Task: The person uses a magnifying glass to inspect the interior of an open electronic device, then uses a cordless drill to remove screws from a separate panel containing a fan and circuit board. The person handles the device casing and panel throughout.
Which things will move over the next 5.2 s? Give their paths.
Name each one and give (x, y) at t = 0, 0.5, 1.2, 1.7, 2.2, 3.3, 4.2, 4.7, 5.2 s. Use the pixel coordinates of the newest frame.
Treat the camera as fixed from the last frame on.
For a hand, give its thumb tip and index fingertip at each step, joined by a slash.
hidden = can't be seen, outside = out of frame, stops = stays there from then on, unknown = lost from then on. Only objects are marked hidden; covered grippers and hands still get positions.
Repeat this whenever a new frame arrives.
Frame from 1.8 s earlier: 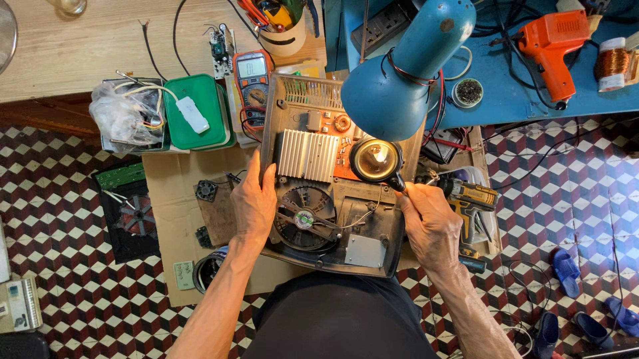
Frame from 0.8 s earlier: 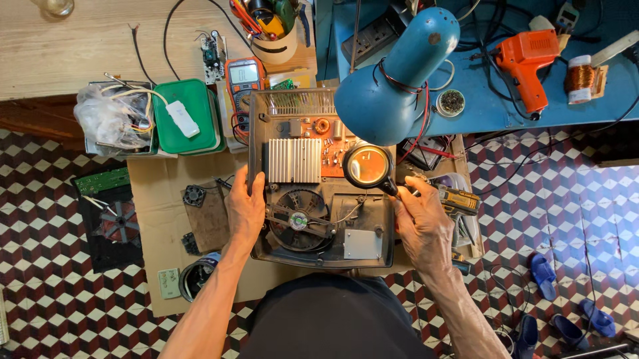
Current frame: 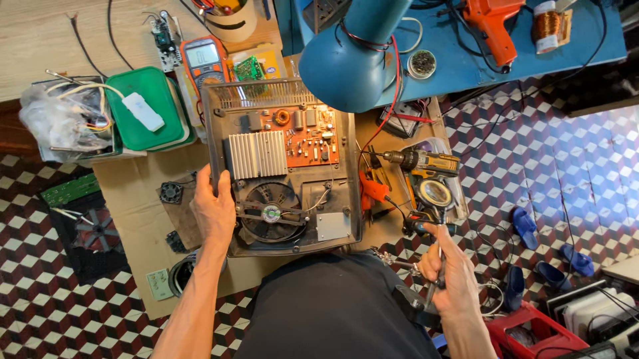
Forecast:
open device casing with fan and heatsink: (284, 170) (282, 177) (210, 165) (219, 171) (255, 183) (295, 162) stops
magnifying glass on stand: (434, 193) (427, 192) (320, 226) (315, 224) (348, 251) (342, 138) (332, 135) stops
left hand: (227, 173)/(218, 165) (226, 180)/(216, 172) (162, 191)/(151, 182) (165, 200)/(156, 191) (191, 196)/(181, 187) (229, 163)/(223, 154) (234, 159)/(228, 149) stops
right hand: (447, 227)/(427, 224) (430, 250)/(416, 240) (359, 256)/(350, 258) (341, 246)/(337, 250) (357, 262)/(358, 265) (386, 185)/(380, 172) (377, 180)/(372, 166) stops

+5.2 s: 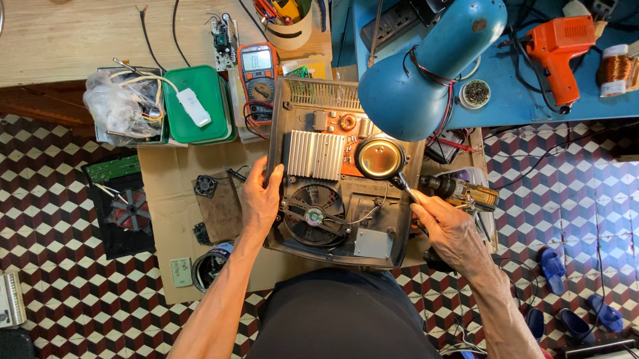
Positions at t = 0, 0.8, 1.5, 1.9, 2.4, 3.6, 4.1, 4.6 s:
magnifying glass on stand: (379, 159) (380, 160) (376, 158) (375, 160) (377, 160) (371, 156) (409, 157) (407, 152)
right hand: (418, 210)/(413, 193) (410, 213)/(421, 179) (407, 209)/(417, 175) (408, 211)/(419, 176) (408, 211)/(420, 178) (404, 208)/(414, 178) (427, 207)/(422, 204) (423, 195)/(418, 191)

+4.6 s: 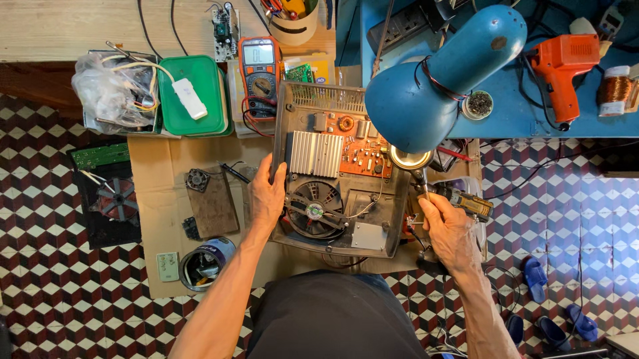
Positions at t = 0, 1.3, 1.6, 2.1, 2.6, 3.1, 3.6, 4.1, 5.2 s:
magnifying glass on stand: (411, 158) (381, 154) (376, 154) stops
right hand: (425, 203)/(420, 198) (410, 202)/(407, 191) (407, 202)/(406, 188) (408, 201)/(408, 187) (408, 201)/(408, 186) (406, 200)/(404, 186) stops

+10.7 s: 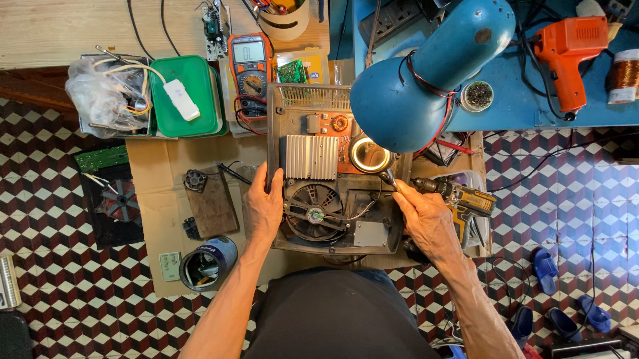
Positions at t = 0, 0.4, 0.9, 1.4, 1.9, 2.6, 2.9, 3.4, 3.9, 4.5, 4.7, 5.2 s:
open device casing with fan and heatsink: (337, 172) (337, 172) (338, 173) (336, 173) (335, 181) (334, 185) (336, 187) (348, 176) (330, 179) (250, 229) (258, 226) (298, 204)
magnifying glass on stand: (371, 155) (373, 153) (374, 155) (371, 155) (372, 162) outside (593, 90) (616, 81) (558, 74) stops
left hand: (280, 172)/(268, 161) (280, 174)/(271, 162) (280, 175)/(273, 164) (281, 174)/(271, 163) (282, 175)/(273, 165) (282, 175)/(277, 167) (285, 179)/(278, 170) (289, 178)/(280, 171) (270, 189)/(265, 179) (209, 255)/(206, 249) (216, 247)/(214, 240) (245, 211)/(236, 202)
right hand: (397, 199)/(397, 181) (401, 199)/(401, 180) (402, 200)/(402, 182) (401, 201)/(402, 183) (406, 209)/(405, 191) (571, 110)/(562, 114) (548, 100)/(546, 99) (550, 79)/(542, 75) (429, 189)/(426, 181) (317, 238)/(316, 217) (325, 238)/(325, 216) (347, 219)/(348, 202)

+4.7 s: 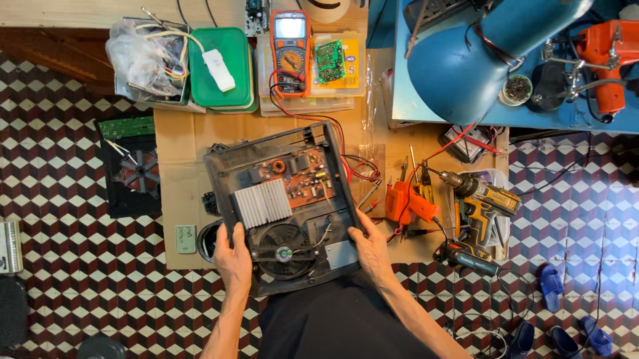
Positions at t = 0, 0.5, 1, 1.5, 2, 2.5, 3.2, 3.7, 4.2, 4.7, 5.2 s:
open device casing with fan and heatsink: (286, 207) (324, 193) (312, 144) stops
black panel with coil and green circuit board: (130, 167) (130, 167) (130, 167) (130, 167) (124, 165) (103, 169) (9, 199) (130, 257) (228, 258) (256, 243) (247, 251)
left hand: (239, 225)/(236, 219) (268, 195)/(258, 186) (161, 247)/(149, 239) (144, 225)/(144, 227) (150, 207)/(156, 203) (134, 209)/(139, 202) (62, 254)/(66, 244) (101, 281)/(113, 266) (164, 227)/(178, 227) (221, 239)/(196, 211) (238, 232)/(233, 216)
right hand: (350, 228)/(350, 207) (370, 214)/(372, 197) (372, 202)/(384, 182) (296, 218)/(308, 206) (289, 223)/(300, 217) unknown

